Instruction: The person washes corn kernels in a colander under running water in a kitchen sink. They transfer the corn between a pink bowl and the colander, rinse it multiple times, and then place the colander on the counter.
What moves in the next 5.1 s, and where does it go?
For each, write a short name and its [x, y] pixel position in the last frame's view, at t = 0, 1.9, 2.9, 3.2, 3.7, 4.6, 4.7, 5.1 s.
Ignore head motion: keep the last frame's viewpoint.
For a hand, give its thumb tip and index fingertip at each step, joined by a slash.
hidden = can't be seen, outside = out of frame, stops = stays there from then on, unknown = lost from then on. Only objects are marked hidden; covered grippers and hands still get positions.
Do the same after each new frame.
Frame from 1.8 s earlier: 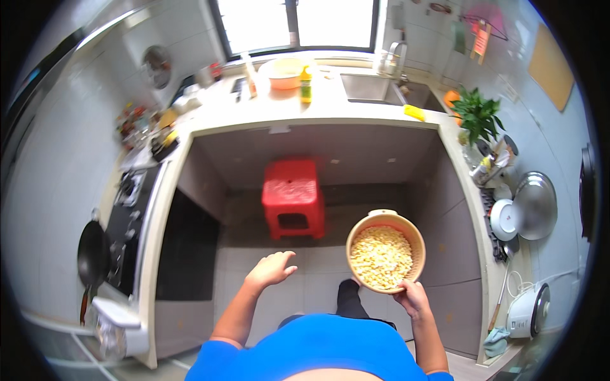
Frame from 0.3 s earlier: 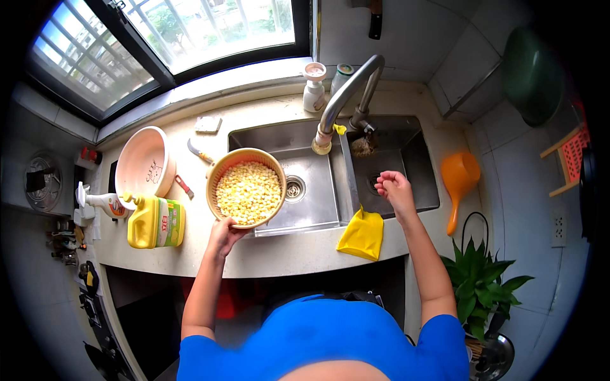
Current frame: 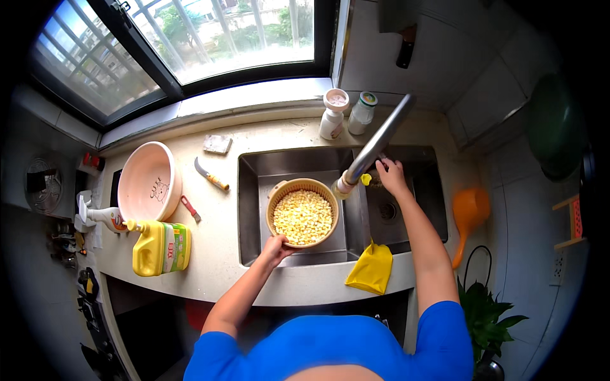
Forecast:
beige colander with corn kernels: [302, 213] [326, 211] [325, 207] [325, 210] [316, 203] [317, 217] stops
metal faucet lever: [382, 159] hidden hidden hidden hidden hidden hidden [397, 166]
left hand: [287, 239]/[291, 233] [307, 233]/[301, 223] [306, 226]/[304, 212] [303, 229]/[302, 212] [302, 207]/[304, 196] [296, 220]/[293, 217] [301, 213]/[302, 211] [322, 205]/[329, 208]
right hand: [379, 161]/[386, 154] [313, 205]/[316, 190] [308, 215]/[316, 192] [318, 223]/[323, 198] [317, 210]/[317, 193] [332, 217]/[331, 219] [331, 209]/[330, 212] [324, 210]/[321, 208]

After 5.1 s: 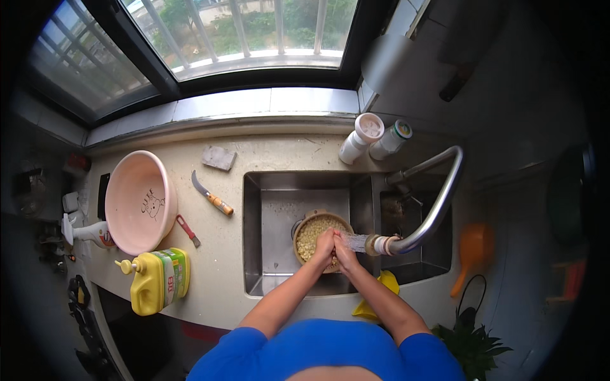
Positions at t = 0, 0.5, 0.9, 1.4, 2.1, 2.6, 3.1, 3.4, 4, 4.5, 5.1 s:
left hand: [329, 228]/[335, 232] [320, 237]/[307, 228] [319, 245]/[307, 234] [319, 237]/[309, 225] [321, 241]/[319, 238] [319, 236]/[315, 228] [337, 229]/[345, 228] [343, 223]/[350, 221] [315, 232]/[329, 232] [326, 262]/[323, 249] [319, 268]/[322, 260]
right hand: [331, 235]/[327, 231] [330, 234]/[332, 229] [332, 240]/[334, 238] [327, 239]/[332, 225] [325, 244]/[324, 237] [326, 241]/[326, 234] [343, 233]/[339, 237] [342, 234]/[341, 237] [329, 248]/[323, 228] [330, 264]/[313, 253] [332, 274]/[316, 261]

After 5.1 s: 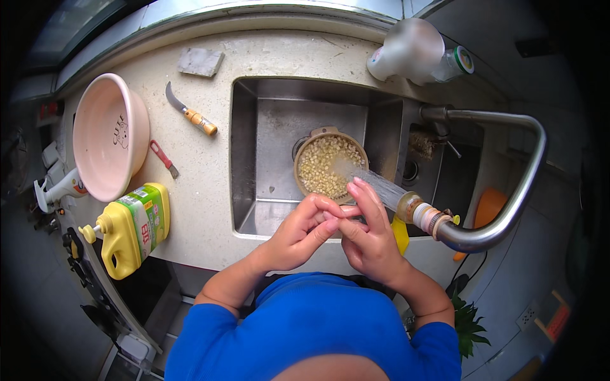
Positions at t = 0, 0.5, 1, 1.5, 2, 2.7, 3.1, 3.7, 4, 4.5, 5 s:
left hand: [332, 227]/[337, 214] [322, 217]/[326, 210] [321, 218]/[323, 213] [321, 244]/[317, 222] [320, 251]/[319, 242] [320, 254]/[322, 251] [306, 211]/[305, 204] [287, 188]/[286, 186] [289, 181]/[289, 172] [297, 173]/[288, 172] [295, 174]/[290, 177]
right hand: [344, 230]/[328, 215] [334, 239]/[325, 213] [333, 241]/[324, 215] [345, 234]/[320, 233] [347, 239]/[319, 240] [347, 245]/[321, 246] [352, 232]/[344, 218] [457, 142]/[457, 141] [392, 148]/[393, 143] [365, 157]/[367, 155] [365, 156]/[367, 153]

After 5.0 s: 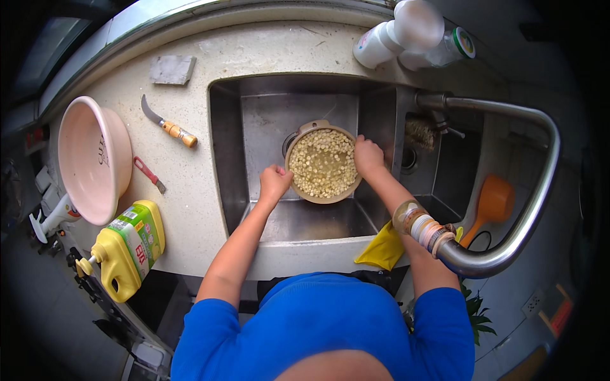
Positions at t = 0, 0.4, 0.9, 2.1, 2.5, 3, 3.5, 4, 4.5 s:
beige colander with corn kernels: [324, 164] [325, 165] [324, 170] [319, 211] [317, 212] [319, 214] [294, 200] [237, 189] [234, 184]
dark pink bowl: hidden hidden [315, 148] [315, 148] [315, 148] [315, 148] [315, 148] [315, 148] [329, 175]
left hand: [288, 172]/[283, 175] [289, 172]/[286, 175] [288, 179]/[284, 181] [275, 237]/[273, 231] [274, 240]/[271, 233] [276, 242]/[272, 235] [251, 237]/[248, 227] [208, 240]/[205, 224] [207, 238]/[204, 222]
right hand: [360, 147]/[362, 144] [362, 148]/[363, 145] [366, 155]/[367, 151] [331, 196]/[331, 192] [354, 206]/[354, 202] [323, 190]/[323, 187] [355, 166]/[356, 161] [319, 177]/[316, 161] [344, 180]/[348, 181]

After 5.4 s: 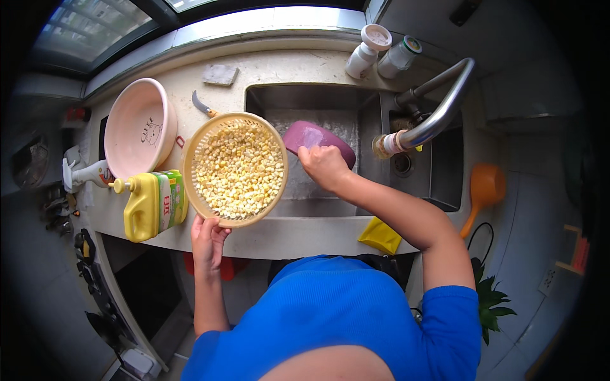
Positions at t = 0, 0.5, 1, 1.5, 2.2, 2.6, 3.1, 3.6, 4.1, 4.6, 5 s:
beige colander with corn kernels: [235, 170] [234, 180] [285, 185] [299, 187] [319, 179] [334, 157] [341, 154] [340, 155] [339, 156] [342, 160] [336, 160]
dark pink bowl: [319, 148] [323, 152] [303, 228] [304, 234] [324, 194] [341, 159] [343, 138] [334, 132] [322, 125] stops
left hand: [215, 216]/[214, 204] [213, 229]/[213, 215] [248, 225]/[248, 215] [256, 213]/[254, 206] [281, 207]/[279, 189] [299, 190]/[293, 173] [308, 182]/[302, 170] [310, 181]/[305, 171] [311, 182]/[304, 172] [311, 186]/[305, 175] [307, 187]/[304, 175]
right hand: [311, 155]/[313, 155] [328, 132]/[329, 132] [338, 189]/[341, 193] [353, 199]/[356, 200] [395, 162]/[401, 154] [426, 111]/[423, 110] [427, 133]/[426, 129] [342, 171]/[336, 164] [364, 144]/[362, 136] [335, 170]/[327, 148] [351, 166]/[341, 158]

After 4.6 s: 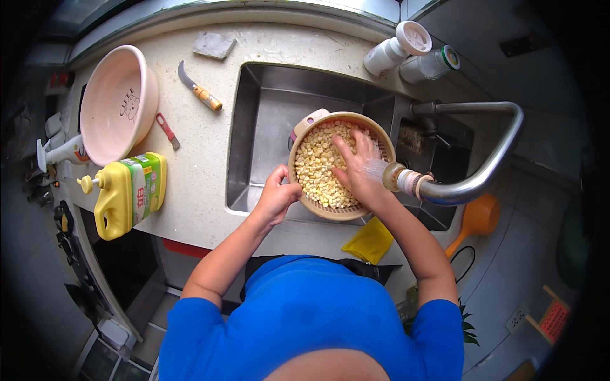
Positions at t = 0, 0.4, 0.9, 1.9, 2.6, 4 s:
beige colander with corn kernels: [341, 166] [335, 163] [332, 167] [350, 172] [370, 159] [396, 159]
dark pink bowl: [339, 167] [334, 164] [332, 167] [350, 172] [369, 157] [341, 161]
left hand: [302, 189]/[298, 176] [298, 189]/[296, 174] [292, 187]/[284, 178] [305, 145]/[327, 150] [319, 138]/[335, 135] [317, 178]/[318, 140]
right hand: [332, 175]/[327, 150] [351, 175]/[342, 165] [372, 159]/[384, 155] [391, 165]/[398, 165] [402, 180]/[414, 176] [434, 169]/[448, 146]

